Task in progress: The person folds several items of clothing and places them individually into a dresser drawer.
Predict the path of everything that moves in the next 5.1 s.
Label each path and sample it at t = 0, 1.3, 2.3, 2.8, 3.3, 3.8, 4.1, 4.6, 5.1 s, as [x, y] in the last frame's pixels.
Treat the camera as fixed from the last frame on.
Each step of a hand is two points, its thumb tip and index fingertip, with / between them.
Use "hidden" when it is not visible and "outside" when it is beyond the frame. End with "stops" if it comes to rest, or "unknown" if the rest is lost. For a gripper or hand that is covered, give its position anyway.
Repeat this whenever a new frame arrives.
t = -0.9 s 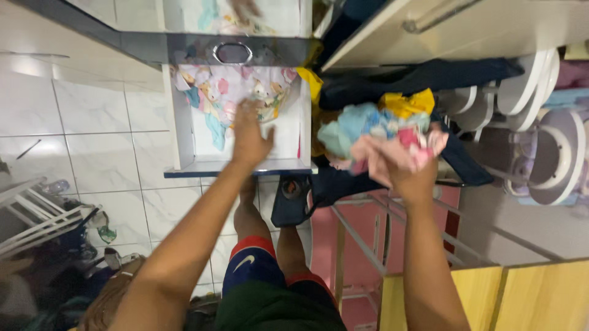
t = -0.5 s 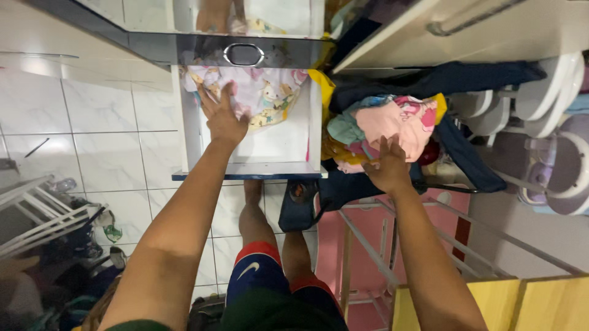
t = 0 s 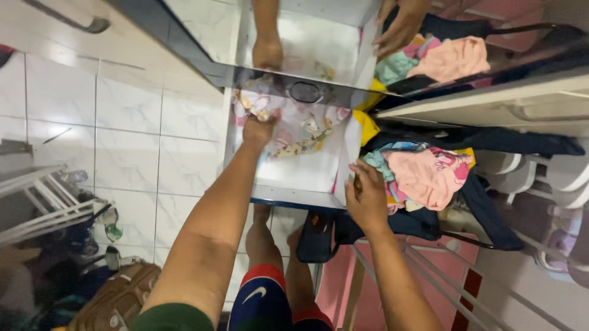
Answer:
white cartoon-print clothes: [287, 121] [476, 208] [435, 136] [417, 136] [410, 144] [411, 138] [453, 138] [453, 138] hidden
bunch of pink clothes: hidden [279, 101] [279, 101] [279, 101] [279, 101] [275, 105] [302, 124] [447, 193] [504, 175]
left hand: [279, 115]/[263, 120] [423, 202]/[420, 198] [392, 168]/[379, 141] [380, 160]/[367, 145] [391, 141]/[391, 128] [286, 128]/[273, 102] [300, 148]/[288, 131] [434, 231]/[446, 197] [448, 184]/[476, 166]
right hand: [347, 183]/[352, 166] [540, 224]/[508, 196] [441, 141]/[442, 139] [398, 139]/[389, 146] [410, 139]/[408, 142] [415, 129]/[423, 135] [414, 135]/[422, 131] [468, 192]/[456, 183] [547, 175]/[537, 169]

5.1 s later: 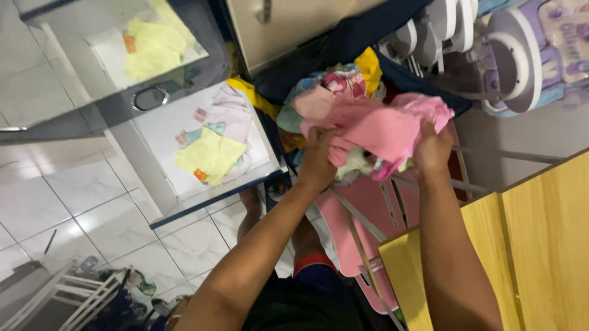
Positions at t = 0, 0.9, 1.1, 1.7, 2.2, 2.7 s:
bunch of pink clothes: [379, 131] [385, 108] [382, 109] [354, 139] [350, 159] [336, 166]
left hand: [329, 158]/[340, 132] [319, 168]/[329, 142] [314, 168]/[321, 140] [307, 180]/[309, 165] [271, 165]/[272, 153] [235, 161]/[218, 140]
right hand: [426, 115]/[421, 112] [466, 95]/[455, 121] [449, 100]/[438, 107] [383, 131]/[400, 134] [334, 169]/[339, 173] [347, 149]/[350, 152]

